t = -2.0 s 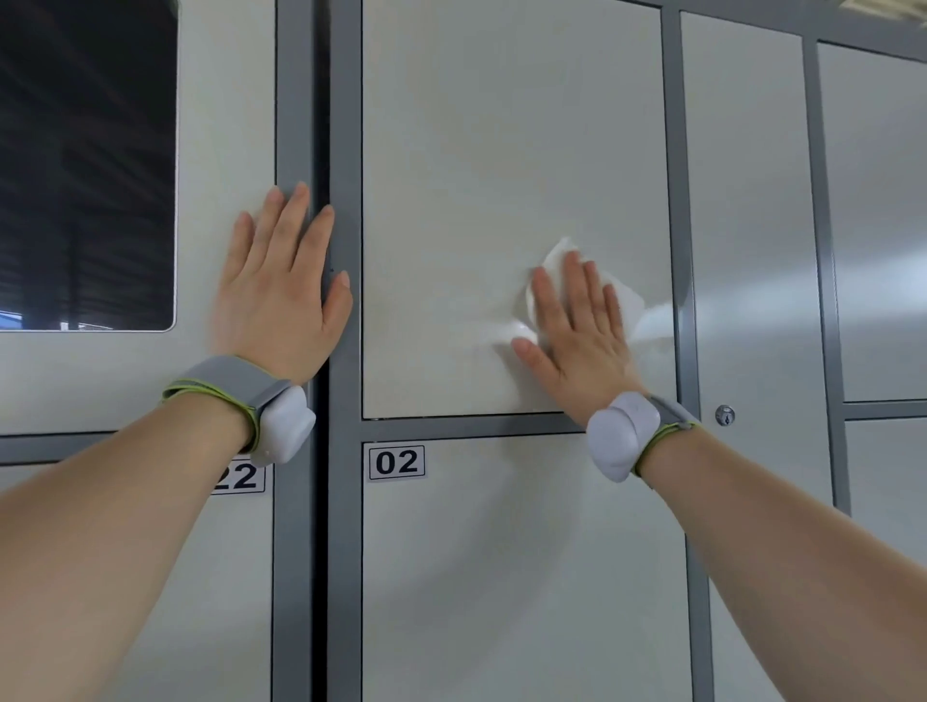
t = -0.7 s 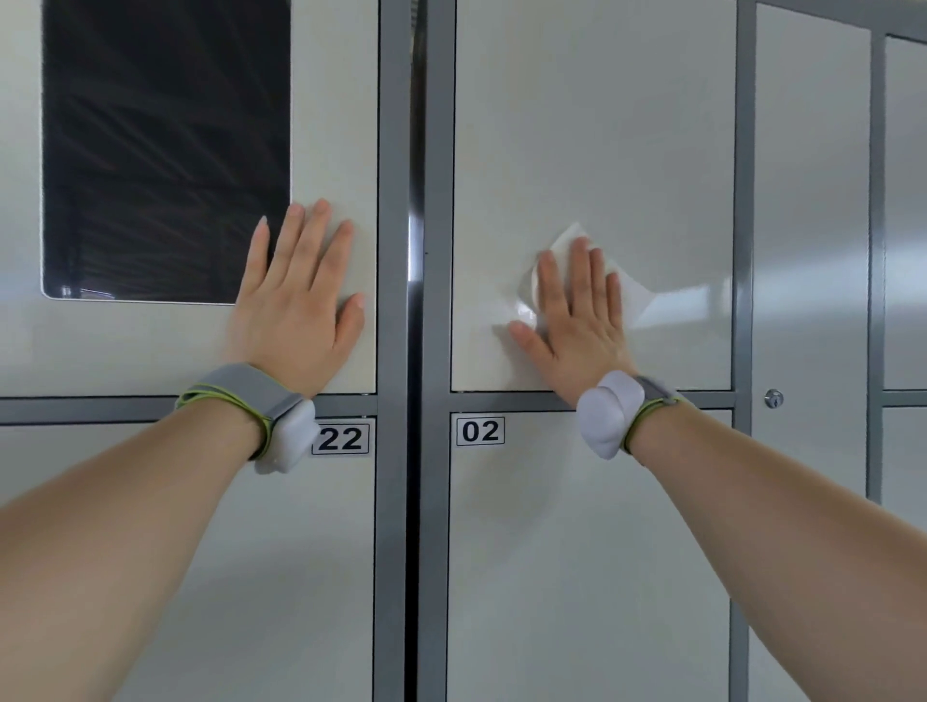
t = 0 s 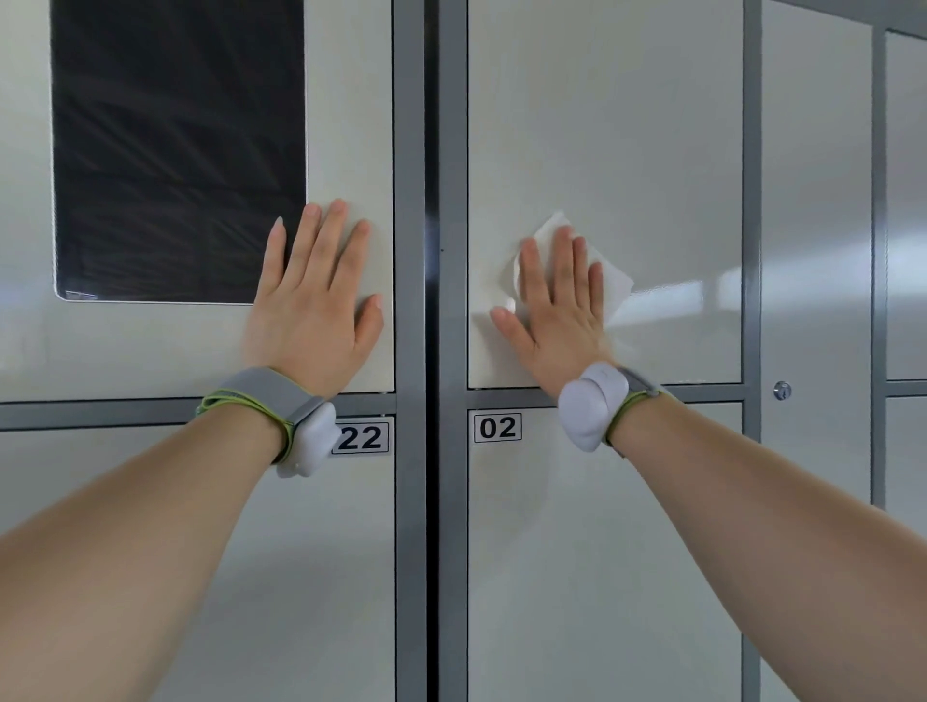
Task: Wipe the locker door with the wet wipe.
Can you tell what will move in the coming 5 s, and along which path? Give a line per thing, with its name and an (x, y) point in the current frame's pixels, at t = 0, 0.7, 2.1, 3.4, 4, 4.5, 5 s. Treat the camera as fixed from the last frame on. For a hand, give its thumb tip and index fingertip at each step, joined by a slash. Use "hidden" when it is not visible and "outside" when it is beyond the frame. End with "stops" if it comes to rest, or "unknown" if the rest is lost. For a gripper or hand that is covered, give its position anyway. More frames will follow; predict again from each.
white wet wipe: (569, 272) (520, 289) (551, 310) (590, 372) (629, 373) (665, 363) (694, 361)
left hand: (367, 288)/(353, 218) (366, 288)/(353, 221) (363, 300)/(354, 233) (365, 310)/(353, 244) (367, 310)/(355, 244) (453, 332)/(407, 271) (450, 338)/(407, 273)
right hand: (493, 304)/(530, 235) (453, 332)/(467, 265) (483, 355)/(503, 283) (515, 412)/(548, 338) (557, 422)/(583, 345) (588, 408)/(618, 333) (618, 398)/(646, 329)

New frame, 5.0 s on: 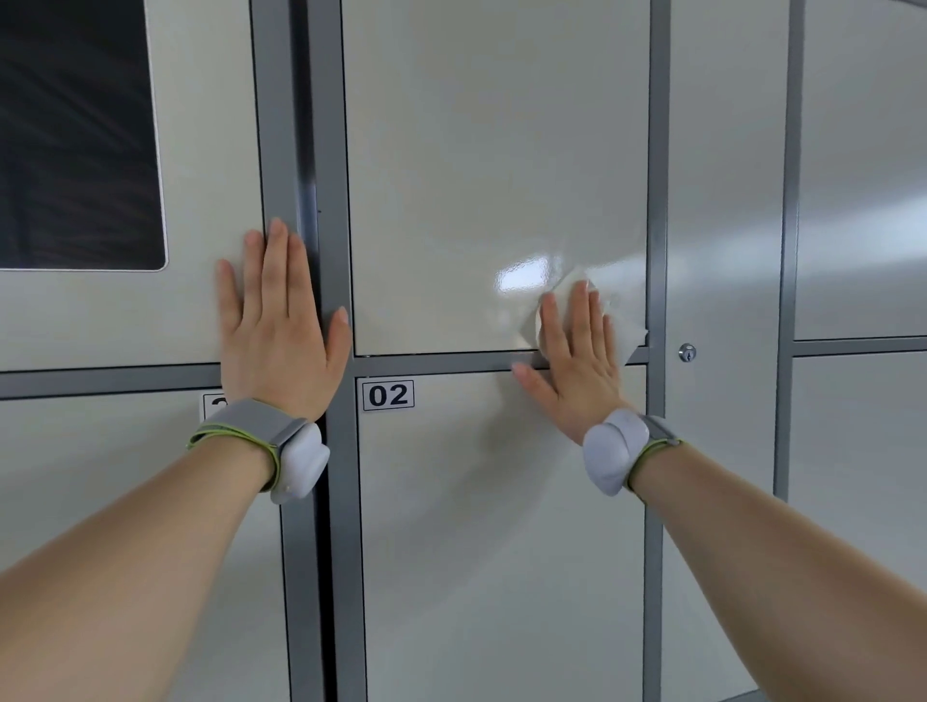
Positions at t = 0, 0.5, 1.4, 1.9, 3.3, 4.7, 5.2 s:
white wet wipe: (588, 323) (613, 301) (580, 273) (626, 327) (662, 338) (541, 394) (500, 395)
left hand: (334, 304)/(283, 236) (332, 302)/(283, 238) (334, 305)/(285, 237) (336, 306)/(286, 239) (334, 307)/(286, 243) (328, 316)/(291, 251) (217, 346)/(191, 274)
right hand: (511, 362)/(548, 293) (541, 321)/(579, 259) (521, 306)/(542, 243) (551, 347)/(592, 289) (585, 344)/(638, 293) (461, 428)/(508, 354) (408, 412)/(477, 354)

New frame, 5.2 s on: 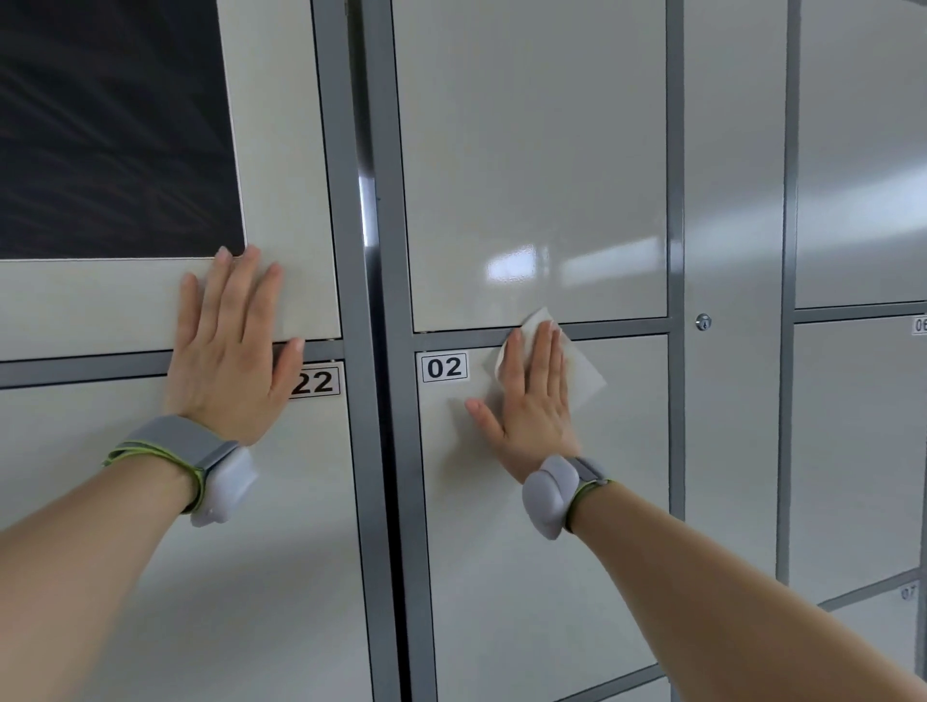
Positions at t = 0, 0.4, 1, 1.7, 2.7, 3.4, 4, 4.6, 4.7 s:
white wet wipe: (547, 365) (555, 359) (514, 365) (443, 362) (447, 365) (467, 430) (508, 432) (519, 423) (526, 407)
right hand: (468, 382)/(520, 331) (476, 364)/(530, 318) (430, 373)/(489, 322) (377, 411)/(404, 338) (378, 405)/(408, 340) (399, 469)/(429, 400) (436, 458)/(478, 396) (444, 440)/(494, 379) (449, 415)/(505, 361)

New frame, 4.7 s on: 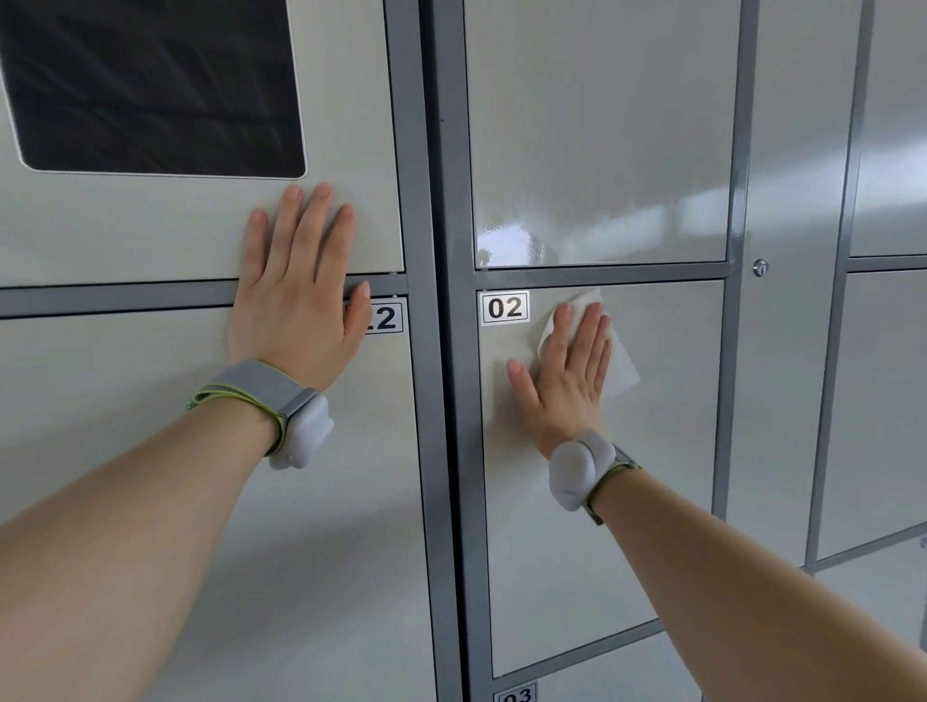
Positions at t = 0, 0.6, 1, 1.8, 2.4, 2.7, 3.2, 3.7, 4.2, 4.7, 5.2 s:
white wet wipe: (588, 347) (603, 336) (624, 366) (652, 332) (684, 355) (684, 323) (699, 322) (710, 323) (716, 313) (723, 313) (730, 330)
left hand: (355, 273)/(334, 201) (353, 273)/(334, 201) (352, 275)/(334, 203) (403, 272)/(350, 211) (435, 292)/(386, 228) stops
right hand: (509, 355)/(562, 302) (527, 342)/(583, 290) (548, 375)/(602, 321) (578, 350)/(625, 295) (611, 368)/(654, 319) (615, 332)/(655, 283) (632, 325)/(673, 281) (639, 326)/(685, 285) (648, 310)/(696, 274) (659, 307)/(706, 273) (672, 319)/(714, 291)

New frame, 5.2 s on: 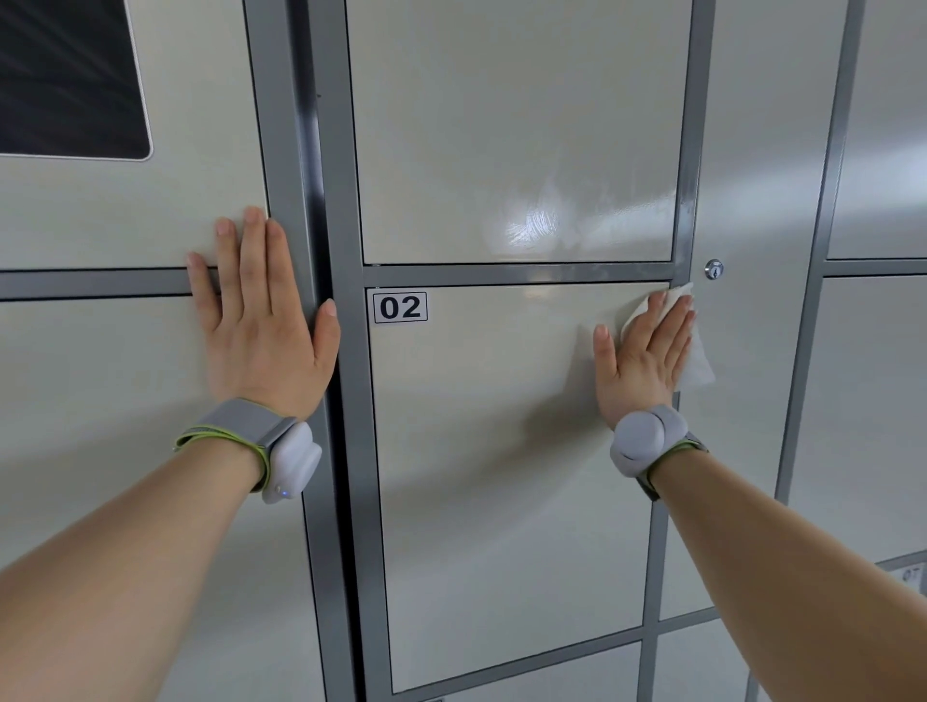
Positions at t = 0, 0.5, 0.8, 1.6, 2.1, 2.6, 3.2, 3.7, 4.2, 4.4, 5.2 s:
white wet wipe: (668, 339) (647, 364) (620, 421) (564, 365) (540, 377) (526, 372) (497, 370) (490, 373) (460, 381) (449, 386) (430, 405)
left hand: (318, 288)/(258, 216) (319, 289)/(259, 218) (319, 291)/(260, 221) (324, 308)/(268, 227) (324, 313)/(273, 233) (326, 314)/(277, 236) (329, 319)/(283, 242) (330, 321)/(291, 246) (206, 342)/(175, 253) (205, 349)/(175, 266) (207, 351)/(176, 269)
right hand: (599, 325)/(660, 294) (573, 358)/(632, 318) (539, 421)/(606, 376) (496, 371)/(548, 317) (469, 382)/(532, 328) (456, 375)/(522, 321) (423, 377)/(491, 319) (409, 377)/(486, 320) (379, 390)/(450, 329) (378, 402)/(445, 342) (342, 437)/(418, 362)

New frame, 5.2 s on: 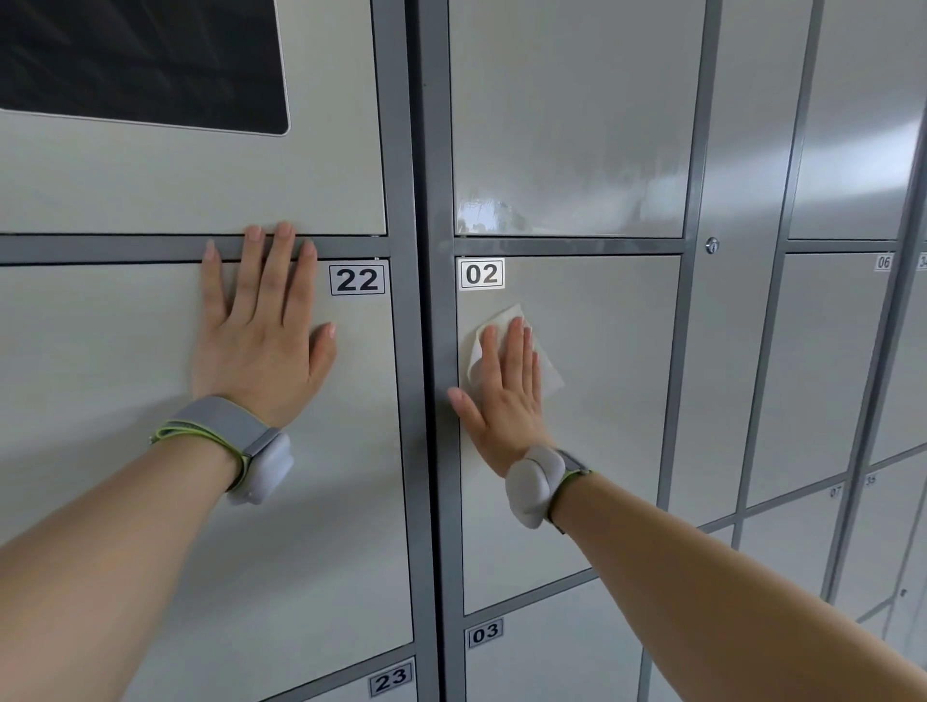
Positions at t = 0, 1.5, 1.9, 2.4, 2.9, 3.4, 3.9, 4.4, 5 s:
white wet wipe: (513, 356) (479, 341) (479, 340) (484, 351) (492, 395) (492, 422) (482, 437) (492, 453) (515, 456)
left hand: (323, 312)/(297, 237) (320, 314)/(297, 239) (319, 315)/(296, 240) (318, 319)/(297, 247) (320, 330)/(297, 257) (328, 355)/(300, 282) (332, 380)/(307, 309) (335, 398)/(311, 328) (337, 405)/(314, 338)
right hand: (450, 383)/(489, 324) (420, 381)/(448, 312) (421, 375)/(452, 310) (429, 379)/(457, 317) (436, 433)/(462, 363) (438, 459)/(460, 393) (431, 476)/(446, 415) (443, 490)/(459, 429) (464, 482)/(497, 421)

